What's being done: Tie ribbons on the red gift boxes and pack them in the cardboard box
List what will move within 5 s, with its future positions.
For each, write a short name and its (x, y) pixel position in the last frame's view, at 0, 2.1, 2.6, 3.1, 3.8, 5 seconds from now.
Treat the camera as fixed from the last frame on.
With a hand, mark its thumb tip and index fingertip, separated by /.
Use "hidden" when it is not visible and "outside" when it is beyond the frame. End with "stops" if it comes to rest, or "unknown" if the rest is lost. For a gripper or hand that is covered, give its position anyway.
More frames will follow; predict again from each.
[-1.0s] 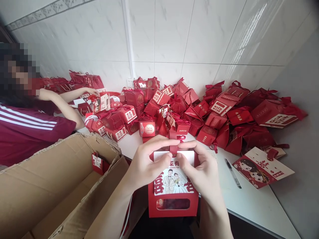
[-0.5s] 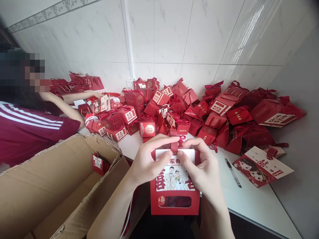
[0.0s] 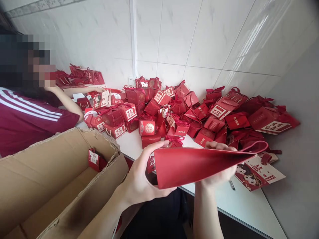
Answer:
red wedding gift bag with red loop handle: (194, 166) hidden (83, 170) stops
pen with black grip: (232, 184) (232, 184) (232, 184) (232, 184) (229, 157) (231, 165)

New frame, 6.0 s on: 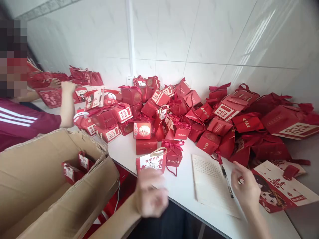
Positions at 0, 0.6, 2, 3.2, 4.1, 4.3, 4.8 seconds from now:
red wedding gift bag with gold loop handle: (151, 163) (151, 168) (152, 169) (153, 166) (144, 151) (144, 149) (140, 141)
left hand: (168, 189)/(169, 185) (145, 159)/(146, 160) (148, 155)/(154, 143) (148, 167)/(146, 152) (130, 151)/(134, 150) (128, 149)/(134, 147) (121, 143)/(128, 149)
right hand: (233, 170)/(233, 161) (153, 149)/(152, 141) (155, 155)/(151, 154) (157, 154)/(157, 145) (163, 177)/(160, 181) (162, 177)/(160, 182) (164, 181)/(160, 184)

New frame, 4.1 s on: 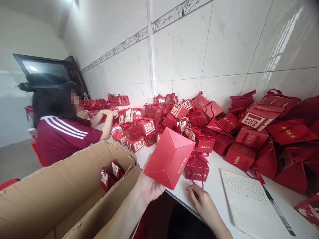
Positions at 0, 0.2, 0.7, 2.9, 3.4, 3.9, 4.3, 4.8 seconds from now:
red wedding gift bag with gold loop handle: (169, 158) (169, 156) (167, 149) hidden (97, 187) stops
pen with black grip: (278, 209) (278, 209) (278, 209) (278, 209) (278, 209) (278, 209) (268, 187) (302, 191)
left hand: (159, 156)/(162, 154) (158, 153)/(163, 152) (154, 147)/(159, 152) unknown

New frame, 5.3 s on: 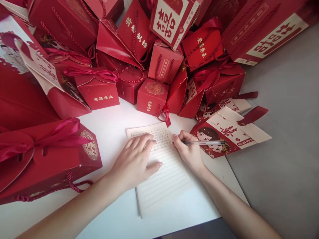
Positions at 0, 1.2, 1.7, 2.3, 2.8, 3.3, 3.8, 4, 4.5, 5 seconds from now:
red gift box with satin ribbon bow: (47, 159) (47, 159) (47, 159) (47, 159) (26, 173) hidden hidden hidden outside hidden
pen with black grip: (203, 143) (199, 140) (200, 140) (182, 144) (167, 154) stops
left hand: (159, 161)/(156, 144) (159, 161)/(156, 144) (159, 161)/(156, 144) (157, 161)/(155, 148) outside unknown
right hand: (174, 135)/(181, 145) (174, 139)/(181, 147) (175, 139)/(183, 147) (190, 134)/(183, 126) outside/(36, 144) unknown

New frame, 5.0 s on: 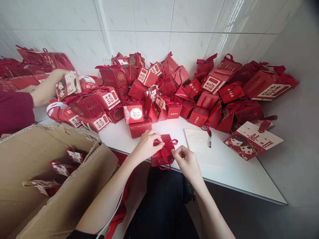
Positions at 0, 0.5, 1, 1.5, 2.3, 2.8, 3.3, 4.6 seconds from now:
left hand: (163, 143)/(161, 145) (164, 143)/(162, 146) (164, 143)/(163, 145) (164, 143)/(163, 145) (165, 143)/(163, 146) (165, 143)/(164, 146) (165, 144)/(164, 146) (156, 141)/(155, 142)
right hand: (172, 149)/(176, 158) (176, 152)/(180, 161) (179, 159)/(175, 173) (159, 158)/(157, 170) (173, 160)/(167, 171) (182, 149)/(181, 161) (170, 138)/(172, 140) (173, 138)/(171, 135)

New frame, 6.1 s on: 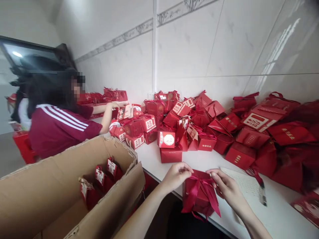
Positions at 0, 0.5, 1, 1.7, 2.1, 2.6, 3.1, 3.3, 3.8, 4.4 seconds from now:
red gift box with satin ribbon bow: (199, 193) (201, 188) (201, 188) (201, 189) (201, 190) (202, 191) (201, 190) (201, 190) (201, 189) (201, 186)
left hand: (190, 173)/(193, 174) (194, 171)/(194, 171) (194, 176)/(194, 177) (196, 175)/(196, 176) (204, 177)/(202, 178) (203, 179)/(201, 180) (206, 179)/(202, 181) (206, 178)/(202, 181) (203, 175)/(204, 179) (193, 175)/(192, 177)
right hand: (210, 170)/(206, 174) (212, 175)/(211, 174) (214, 175)/(214, 176) (215, 175)/(214, 174) (211, 172)/(209, 170) (213, 174)/(206, 168) (215, 180)/(209, 175) (216, 183)/(212, 176) (220, 176)/(218, 177) (200, 199)/(193, 193)

